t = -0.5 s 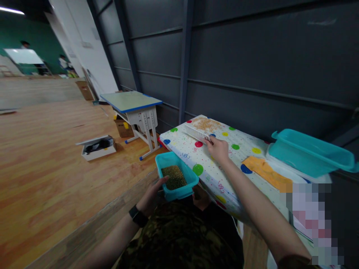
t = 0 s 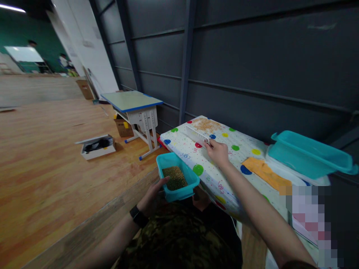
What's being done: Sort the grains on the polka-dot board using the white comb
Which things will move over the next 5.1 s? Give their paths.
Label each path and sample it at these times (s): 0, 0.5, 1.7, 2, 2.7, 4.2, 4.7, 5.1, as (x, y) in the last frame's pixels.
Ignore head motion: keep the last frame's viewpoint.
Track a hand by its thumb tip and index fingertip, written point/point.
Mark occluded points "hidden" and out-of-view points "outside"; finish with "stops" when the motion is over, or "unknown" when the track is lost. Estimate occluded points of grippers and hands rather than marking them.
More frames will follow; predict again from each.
white plastic comb: (195, 136) (193, 139) (223, 159) (240, 162) (212, 155) (205, 146) (199, 156) (196, 152)
teal plastic container of beans: (177, 176) hidden (187, 183) (187, 183) (186, 181) (179, 176) (179, 176) (177, 174)
right hand: (205, 143)/(206, 147) (204, 144)/(206, 150) (235, 168)/(237, 177) (248, 173)/(251, 185) (221, 166)/(220, 170) (214, 154)/(216, 159) (211, 159)/(214, 167) (207, 156)/(212, 164)

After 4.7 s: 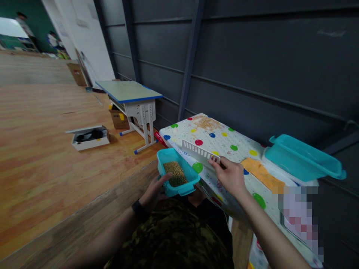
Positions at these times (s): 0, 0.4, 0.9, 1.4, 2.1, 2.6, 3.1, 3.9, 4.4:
white plastic comb: (200, 154) (196, 150) (202, 135) (200, 135) (199, 136) (200, 136) (199, 139) (195, 142) (199, 144)
right hand: (212, 157)/(214, 166) (208, 154)/(212, 163) (212, 141)/(211, 145) (208, 142)/(210, 148) (208, 141)/(210, 147) (208, 141)/(210, 147) (207, 142)/(208, 148) (203, 144)/(208, 152) (207, 149)/(213, 158)

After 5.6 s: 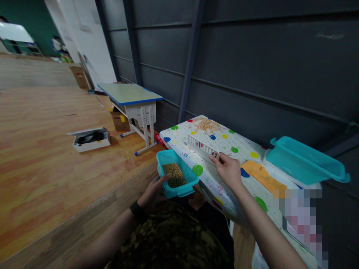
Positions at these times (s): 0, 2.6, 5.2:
white plastic comb: (202, 149) (187, 127) (195, 127)
right hand: (212, 156)/(217, 165) (185, 135)/(184, 138) (196, 129)/(194, 132)

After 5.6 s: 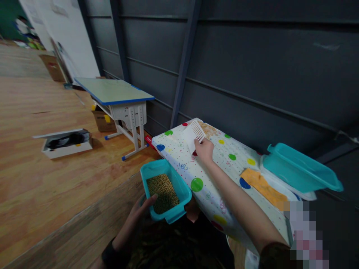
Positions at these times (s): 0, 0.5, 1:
white plastic comb: (194, 136) (211, 140) (205, 133)
right hand: (196, 139)/(194, 143) (213, 143)/(213, 145) (208, 137)/(210, 137)

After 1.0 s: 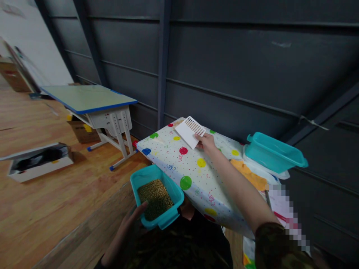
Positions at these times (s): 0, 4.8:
right hand: (193, 135)/(196, 134) (204, 140)/(202, 137)

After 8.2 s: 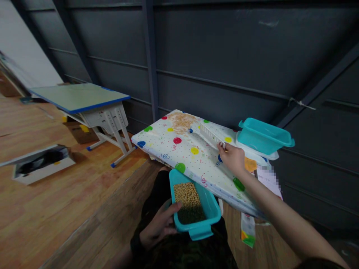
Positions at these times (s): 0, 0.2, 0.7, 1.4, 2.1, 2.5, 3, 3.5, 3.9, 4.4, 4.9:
white plastic comb: (210, 138) (220, 150) (205, 158) (205, 149) (181, 159) (189, 152) (195, 141) (173, 155) (193, 131) (187, 136) (175, 146)
teal plastic container of beans: (192, 202) (192, 204) (180, 194) (166, 183) (160, 178) (157, 176) (156, 175) (155, 175) (154, 175) (152, 173) hidden
left hand: (181, 201)/(182, 198) (180, 203)/(179, 201) (177, 196)/(174, 193) (162, 187)/(161, 184) unknown
right hand: (219, 144)/(219, 150) (225, 158)/(226, 166) (208, 171)/(205, 175) (209, 158)/(208, 164) (188, 173)/(186, 172) (199, 163)/(199, 176) (200, 150)/(202, 156) (180, 168)/(180, 175) (198, 136)/(199, 149) (195, 141)/(198, 153) (183, 150)/(190, 161)

